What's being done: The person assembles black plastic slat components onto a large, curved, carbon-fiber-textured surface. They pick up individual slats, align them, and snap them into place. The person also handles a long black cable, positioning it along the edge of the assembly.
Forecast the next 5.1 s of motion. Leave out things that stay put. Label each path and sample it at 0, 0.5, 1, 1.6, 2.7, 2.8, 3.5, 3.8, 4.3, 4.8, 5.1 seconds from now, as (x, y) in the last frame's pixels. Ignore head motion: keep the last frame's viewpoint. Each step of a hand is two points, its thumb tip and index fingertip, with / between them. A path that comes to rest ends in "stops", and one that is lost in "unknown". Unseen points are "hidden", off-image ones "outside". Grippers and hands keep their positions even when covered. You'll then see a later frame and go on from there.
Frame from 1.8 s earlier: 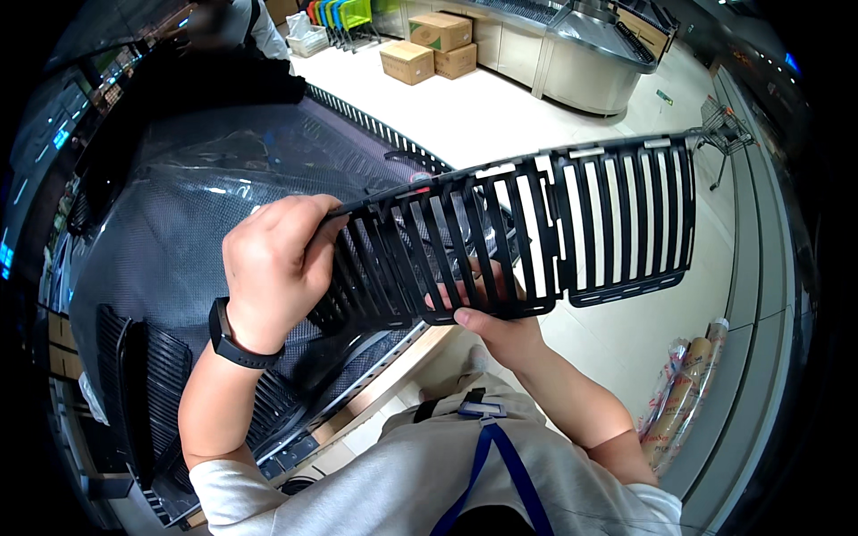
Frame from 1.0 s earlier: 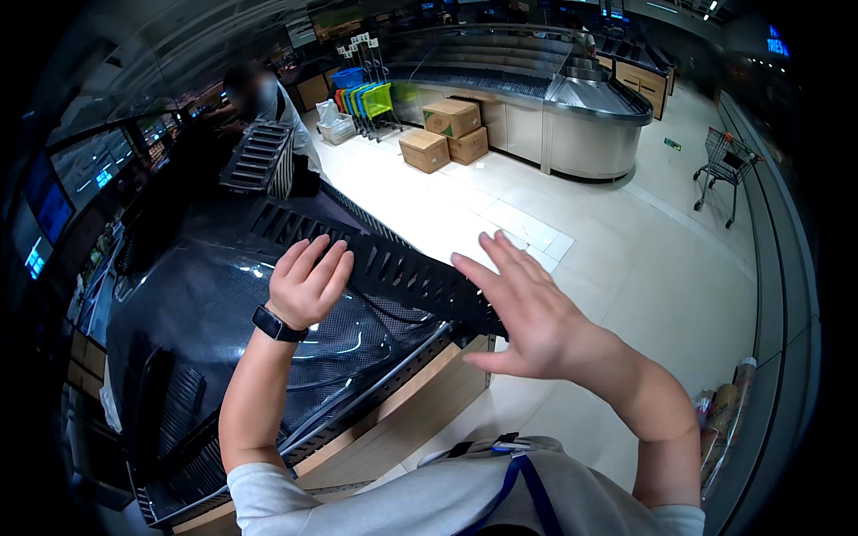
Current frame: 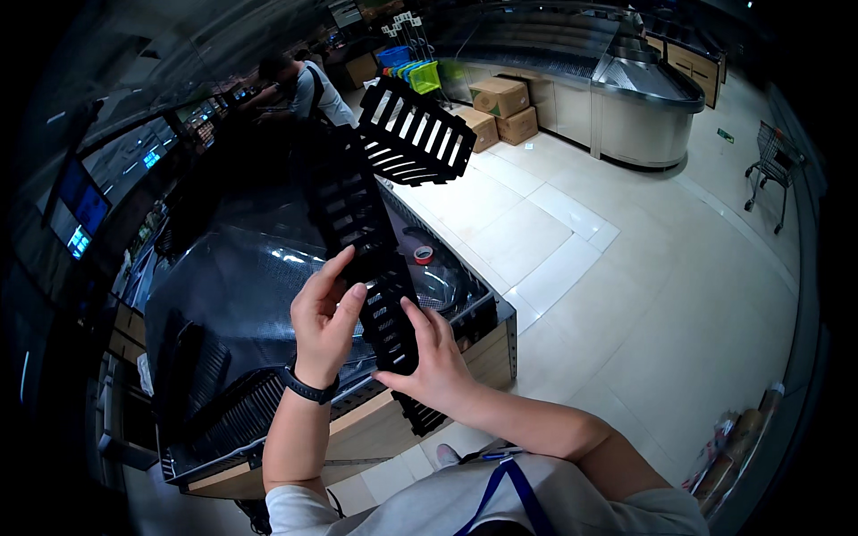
black slatted plastic fence assembly: (369, 255) (376, 383) (369, 404) (378, 381) (403, 370) (403, 370) (402, 369) (407, 364) (421, 353) (405, 359) (413, 355)
left hand: (359, 287)/(351, 252) (354, 395)/(369, 369) (357, 404)/(372, 386) (360, 376)/(376, 356) (391, 367)/(394, 354) (391, 368)/(393, 358) (396, 364)/(395, 360) (421, 351)/(405, 327) (430, 348)/(420, 332) (408, 323)/(410, 325) (417, 339)/(408, 329)
right hand: (379, 373)/(409, 298) (427, 316)/(419, 262) (391, 337)/(414, 322) (398, 331)/(421, 323) (433, 336)/(455, 330) (434, 336)/(454, 330) (434, 340)/(450, 330) (434, 341)/(449, 331) (433, 340)/(446, 332) (429, 335)/(442, 326) (421, 332)/(438, 323)

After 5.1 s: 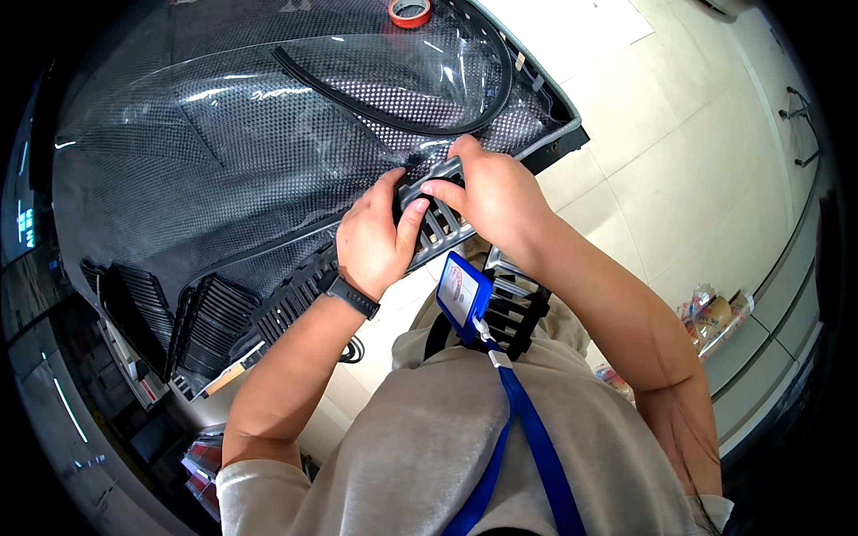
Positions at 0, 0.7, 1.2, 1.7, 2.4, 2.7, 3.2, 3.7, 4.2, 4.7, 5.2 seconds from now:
black slatted plastic fence assembly: (422, 239) (426, 229) (425, 228) (420, 232) (424, 224) (443, 264) (469, 334) (449, 323) (424, 293) (417, 271) (423, 245)
left hand: (427, 204)/(402, 174) (424, 200)/(409, 183) (418, 194)/(404, 183) (403, 175)/(392, 179) (403, 182)/(386, 208) (403, 229)/(382, 250) (442, 296)/(414, 299) (417, 289)/(392, 294) (399, 262)/(377, 273) (391, 246)/(369, 253) (423, 219)/(388, 216)
right hand: (432, 187)/(465, 163) (469, 213)/(479, 161) (468, 206)/(479, 162) (463, 199)/(474, 150) (537, 271)/(531, 263) (611, 262)/(599, 250) (587, 288)/(605, 274) (561, 284)/(568, 256) (515, 251)/(529, 226) (496, 221)/(512, 208) (472, 198)/(492, 190)

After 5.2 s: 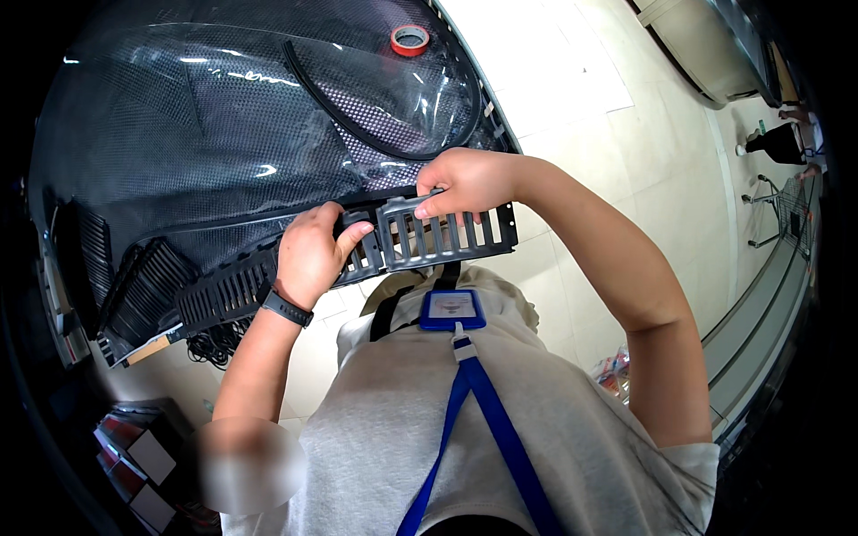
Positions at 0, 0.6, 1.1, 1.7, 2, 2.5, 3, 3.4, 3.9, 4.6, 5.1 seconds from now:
black slatted plastic fence assembly: (365, 251) (360, 241) (358, 242) (287, 249) (286, 238) (287, 239) (292, 237) (329, 258) (334, 260) (267, 267) (268, 266)
left hand: (369, 227)/(338, 219) (364, 219)/(336, 209) (368, 221)/(339, 212) (410, 187)/(380, 203) (409, 192)/(382, 210) (412, 184)/(383, 203) (404, 191)/(379, 206) (382, 215)/(369, 201) (375, 245)/(361, 214) (379, 248)/(360, 222) (377, 249)/(360, 225)
right hand: (416, 216)/(436, 214) (406, 202)/(412, 184) (396, 267)/(374, 247) (388, 258)/(379, 240) (392, 270)/(375, 254) (390, 260)/(379, 242) (384, 261)/(378, 248) (383, 258)/(373, 243) (396, 212)/(385, 180) (379, 226)/(388, 209) (378, 226)/(387, 212)

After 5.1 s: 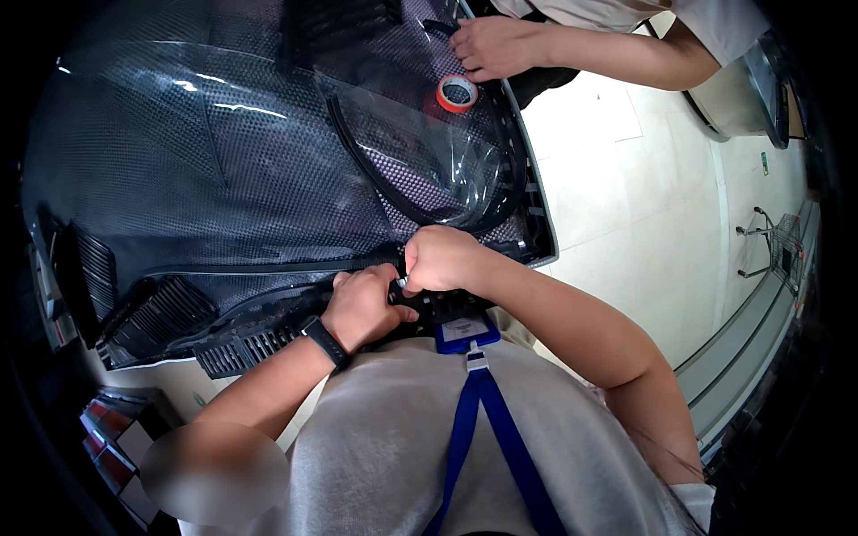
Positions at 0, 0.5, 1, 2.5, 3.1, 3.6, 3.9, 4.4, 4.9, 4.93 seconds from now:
black slatted plastic fence assembly: (302, 326) (297, 316) (293, 321) (288, 284) (231, 258) (188, 178) (219, 135) (220, 149) (238, 151) (238, 151)
left hand: (411, 316)/(394, 288) (410, 324)/(394, 277) (409, 323)/(391, 288) (146, 462)/(134, 440) (84, 427)/(75, 410) (94, 329)/(86, 321) (117, 287)/(107, 271) (119, 298)/(97, 274) (116, 319)/(107, 308) (114, 322)/(109, 314)
right hand: (413, 293)/(419, 275) (412, 302)/(416, 268) (411, 301)/(419, 272) (506, 389)/(499, 375) (369, 474)/(382, 465) (206, 355)/(203, 357) (215, 227)/(213, 220) (254, 210)/(241, 199) (255, 258)/(246, 254) (256, 268)/(252, 268)

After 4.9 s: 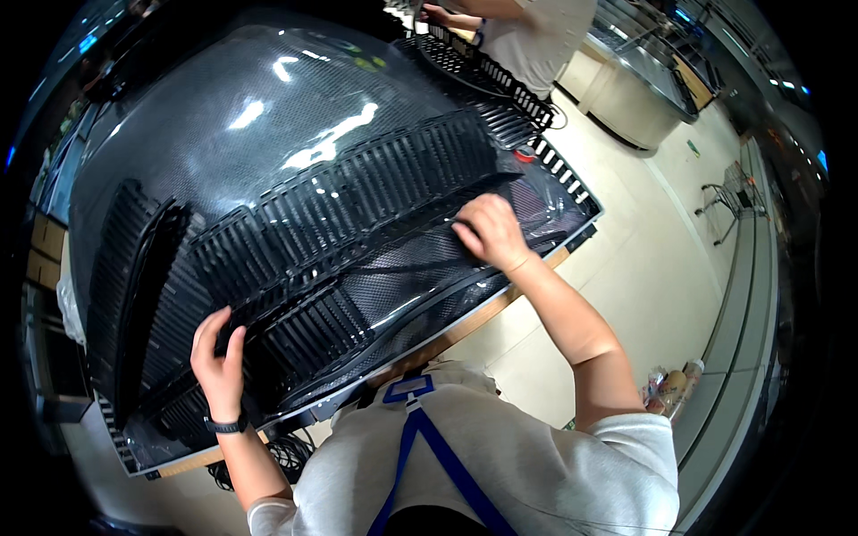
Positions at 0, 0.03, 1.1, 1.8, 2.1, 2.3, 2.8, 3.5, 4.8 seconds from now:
long black rubber edge strip: (395, 267) (395, 267) (483, 320) (355, 338) (351, 282) (360, 296) (369, 292) (381, 259) (470, 203)
left hand: (238, 334)/(227, 318) (236, 336)/(229, 324) (456, 301)/(454, 275) (279, 380)/(265, 367) (200, 348)/(188, 344) (205, 342)/(197, 338) (214, 343)/(209, 333) (273, 299)/(266, 288) (481, 198)/(477, 179)
right hand: (459, 232)/(462, 221) (459, 241)/(464, 234) (581, 233)/(594, 234) (510, 293)/(506, 274) (516, 215)/(509, 207) (493, 233)/(492, 232) (468, 230)/(483, 230) (521, 170)/(527, 167) (518, 182)/(514, 177)

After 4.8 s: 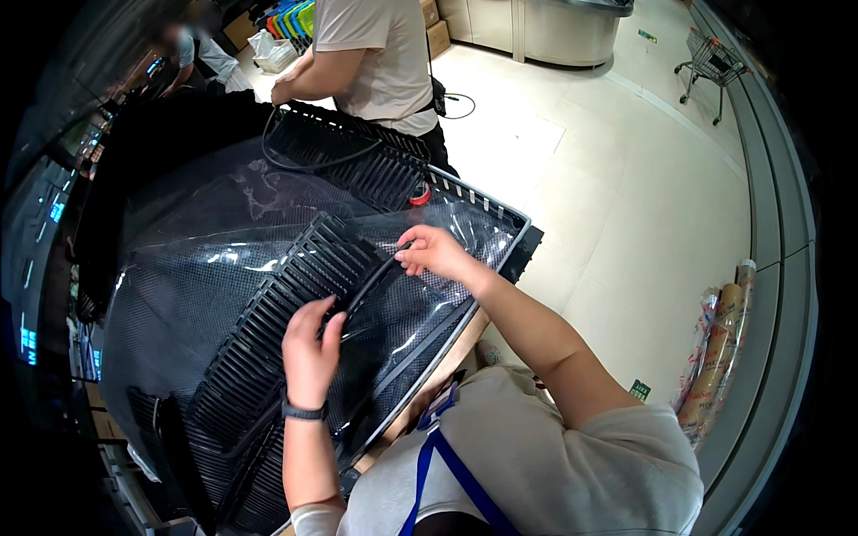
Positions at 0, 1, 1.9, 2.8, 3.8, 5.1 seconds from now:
black slatted plastic fence assembly: (282, 328) (241, 294) (188, 291) (176, 305) (175, 300) (181, 284)
long black rubber edge strip: (335, 328) (274, 273) (87, 290) (58, 331) (100, 289) (202, 226)
left hand: (337, 325)/(326, 307) (299, 215)/(300, 200) (114, 282)/(111, 255) (80, 318)/(64, 273) (101, 306)/(88, 249) (184, 231)/(188, 198)
right hand: (398, 256)/(398, 247) (321, 231)/(318, 214) (197, 229)/(208, 206) (167, 266)/(179, 239) (163, 269)/(178, 227) (213, 261)/(195, 210)

